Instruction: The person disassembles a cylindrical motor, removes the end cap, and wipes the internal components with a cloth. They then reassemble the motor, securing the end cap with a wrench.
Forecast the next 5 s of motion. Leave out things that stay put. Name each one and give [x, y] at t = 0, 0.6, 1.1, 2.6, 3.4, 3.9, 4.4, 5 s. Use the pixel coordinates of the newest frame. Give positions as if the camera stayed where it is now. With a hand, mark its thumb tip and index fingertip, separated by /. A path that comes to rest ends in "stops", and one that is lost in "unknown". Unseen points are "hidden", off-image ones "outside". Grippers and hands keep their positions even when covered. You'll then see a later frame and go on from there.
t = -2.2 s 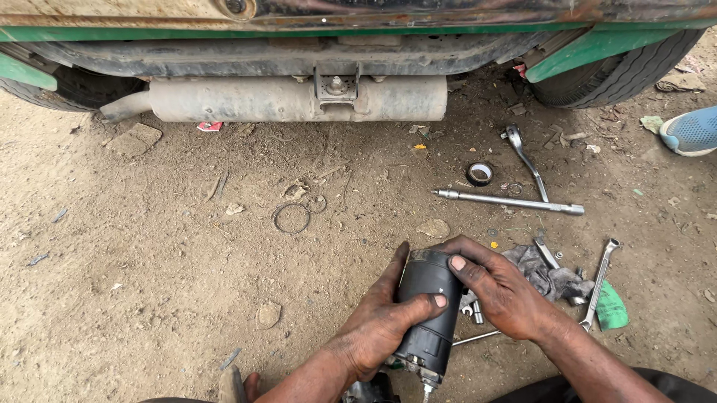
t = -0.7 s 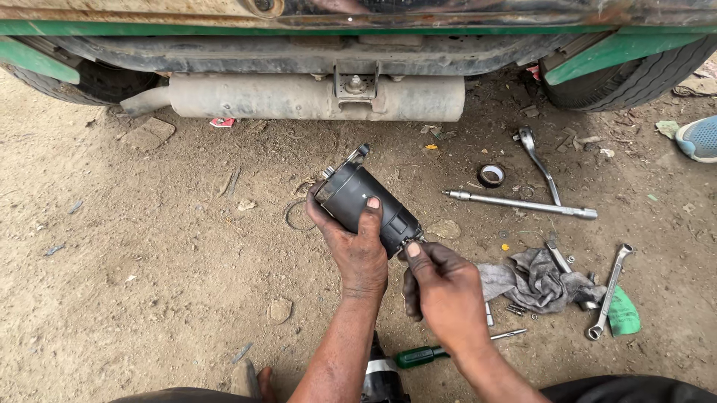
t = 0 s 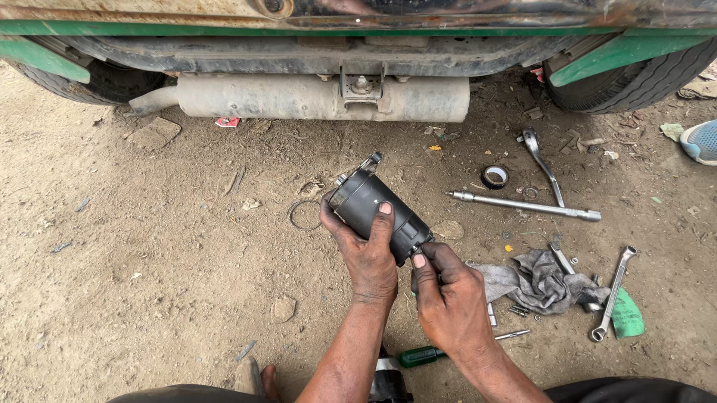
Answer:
metal motor end cap: [354, 181] [365, 181] [367, 180] [367, 178] [377, 178] [364, 181] [375, 186] [354, 186]
greasy grey cloth: [538, 284] [538, 284] [538, 284] [538, 284] [538, 284] [501, 272] [528, 294] [555, 284]
short chrome socket driver: [492, 316] hidden hidden hidden hidden [500, 304] [555, 357] [436, 258]
left hand: [385, 209]/[327, 195] [400, 211]/[340, 191] [400, 213]/[341, 193] [353, 216]/[390, 203] [367, 211]/[394, 203] [356, 211]/[372, 200] [367, 214]/[382, 207] [375, 217]/[339, 210]
right hand: [419, 261]/[412, 261] [434, 252]/[417, 273] [432, 266]/[420, 266] [423, 266]/[426, 251] [431, 267]/[432, 264] [495, 291]/[503, 289] [540, 348]/[519, 315] [455, 265]/[455, 262]

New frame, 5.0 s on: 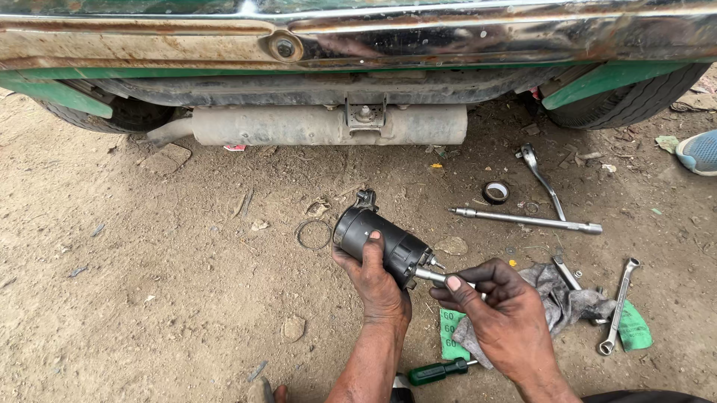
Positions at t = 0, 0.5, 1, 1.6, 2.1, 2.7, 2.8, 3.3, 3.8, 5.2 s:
black cylindrical motor body: [382, 245] [384, 245] [388, 249] [399, 254] [397, 253] [464, 309] [463, 309] [466, 310] [469, 309] [471, 314]
metal motor end cap: [356, 209] [358, 208] [362, 212] [371, 220] [372, 217] [478, 259] stops
short chrome socket driver: [437, 278] [443, 292] [447, 296] [433, 327] [433, 327] hidden hidden hidden hidden hidden
left hand: [377, 239]/[343, 232] [384, 243]/[336, 230] [386, 244]/[339, 239] [399, 246]/[348, 238] [396, 244]/[354, 238] [481, 304]/[449, 233] [478, 307]/[450, 230] [476, 305]/[454, 235] [482, 305]/[456, 235] [483, 311]/[457, 240]
right hand: [455, 284]/[455, 282] [436, 296]/[439, 280] [440, 293]/[445, 290] [433, 284]/[439, 294] [433, 300]/[444, 284] [503, 281]/[482, 246] [507, 282]/[484, 242] [498, 267]/[482, 257] [495, 259]/[489, 260] [495, 262]/[484, 264]

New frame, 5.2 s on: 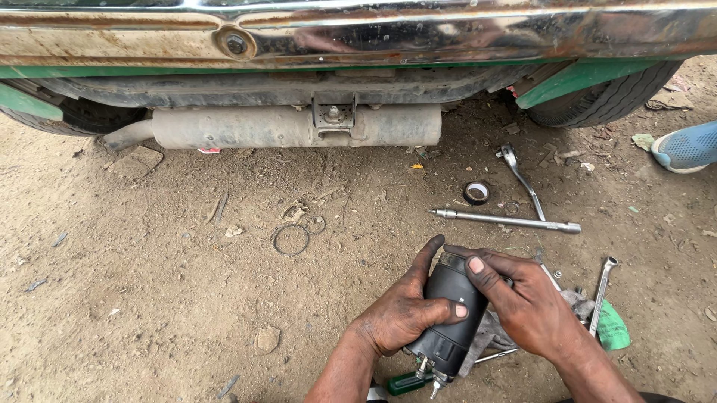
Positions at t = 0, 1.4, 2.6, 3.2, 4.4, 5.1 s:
black cylindrical motor body: [448, 317] [450, 314] [451, 313] [446, 327] [404, 265] [405, 268]
metal motor end cap: [457, 259] [460, 253] [461, 251] [492, 284] [485, 345] [485, 345]
left hand: [460, 315]/[435, 240] [462, 304]/[435, 238] [465, 303]/[435, 242] [464, 336]/[451, 234] [395, 246]/[394, 227] [406, 254]/[378, 223]
right hand: [473, 262]/[463, 264] [470, 250]/[465, 254] [472, 248]/[473, 252] [493, 253]/[481, 275] [434, 319]/[429, 248] [482, 318]/[470, 274]

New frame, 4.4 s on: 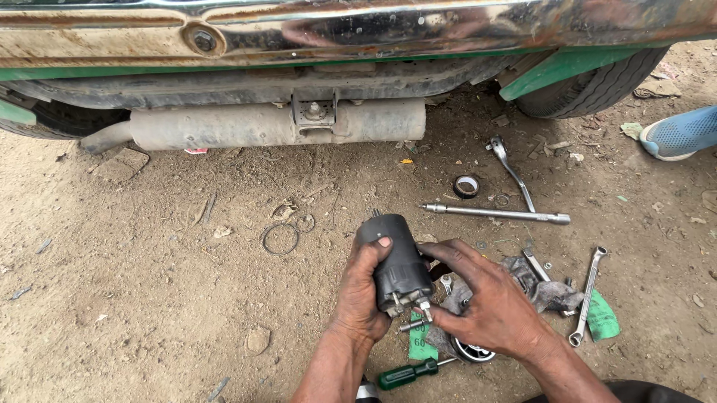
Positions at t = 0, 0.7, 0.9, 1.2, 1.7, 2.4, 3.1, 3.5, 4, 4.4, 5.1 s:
black cylindrical motor body: [395, 262] [397, 265] [391, 266] [400, 270] [396, 266] [397, 267] [424, 278] [430, 293] [456, 331] [456, 322] [456, 317]
metal motor end cap: [474, 346] [474, 346] [469, 335] [472, 337] [477, 333] [516, 277] [504, 259] [501, 261] [495, 252] [475, 258] [467, 261]
left hand: [385, 244]/[385, 225] [396, 251]/[369, 220] [388, 251]/[371, 218] [398, 255]/[376, 217] [391, 252]/[371, 218] [393, 253]/[375, 223] [430, 256]/[383, 213] [453, 278]/[401, 232] [479, 347]/[453, 236] [484, 329]/[430, 234] [479, 319]/[429, 239]
right hand: [426, 316]/[421, 244] [474, 314]/[463, 270] [489, 356]/[461, 306] [484, 361]/[455, 296] [494, 369]/[462, 295] [518, 279]/[489, 267] [526, 233]/[495, 238] [520, 240]/[493, 241] [534, 261]/[497, 238] [501, 262]/[478, 249] [483, 265]/[464, 252]

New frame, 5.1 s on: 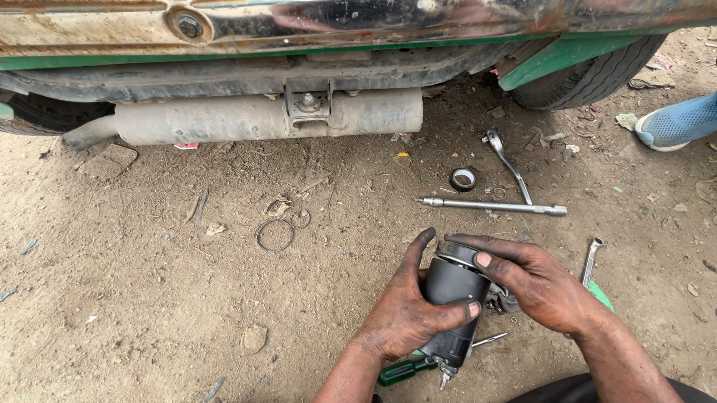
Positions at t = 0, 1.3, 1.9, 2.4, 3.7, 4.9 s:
black cylindrical motor body: [453, 311] [445, 313] [441, 312] [439, 310] [401, 240] [468, 314]
metal motor end cap: [463, 254] [448, 257] [444, 254] [442, 253] [369, 190] [476, 255]
left hand: [476, 312]/[424, 233] [462, 300]/[426, 254] [458, 296]/[420, 253] [461, 296]/[426, 250] [389, 226]/[354, 196] [488, 314]/[445, 223]
right hand: [478, 258]/[460, 245] [465, 261]/[448, 254] [460, 257]/[445, 250] [457, 256]/[445, 252] [429, 285]/[445, 263] [504, 265]/[475, 244]

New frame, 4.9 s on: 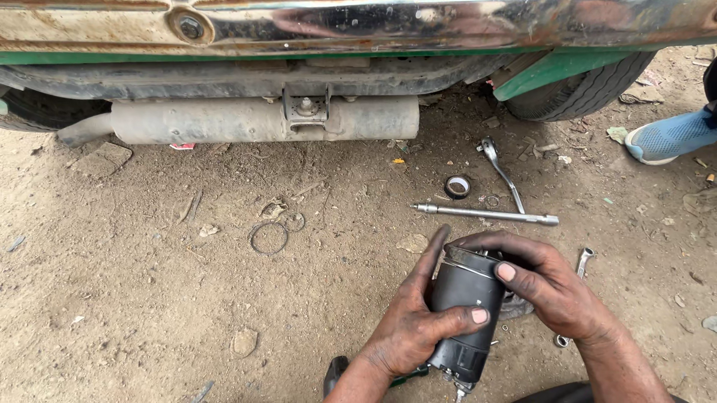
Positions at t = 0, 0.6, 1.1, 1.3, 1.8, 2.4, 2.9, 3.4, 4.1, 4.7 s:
black cylindrical motor body: [463, 319] [455, 316] [446, 299] [398, 263] [377, 248] [447, 308] [446, 306] [447, 303] [428, 307] [389, 264]
metal motor end cap: [472, 260] [462, 257] [447, 243] [384, 214] [351, 204] [454, 249] [449, 245] [452, 240] [459, 311] [464, 368]
left hand: [483, 319]/[441, 228] [474, 311]/[436, 242] [464, 292]/[421, 233] [411, 256]/[352, 216] [389, 240]/[330, 203] [464, 308]/[438, 236] [467, 300]/[432, 232] [470, 299]/[424, 225] [453, 318]/[417, 213] [384, 250]/[391, 225]
right hand: [498, 270]/[470, 249] [484, 268]/[458, 251] [481, 243]/[468, 211] [471, 265]/[475, 266] [402, 305]/[422, 315] [473, 260]/[461, 240] [473, 252]/[462, 242] [475, 241]/[461, 240] [470, 297]/[472, 300] [467, 326]/[465, 280]

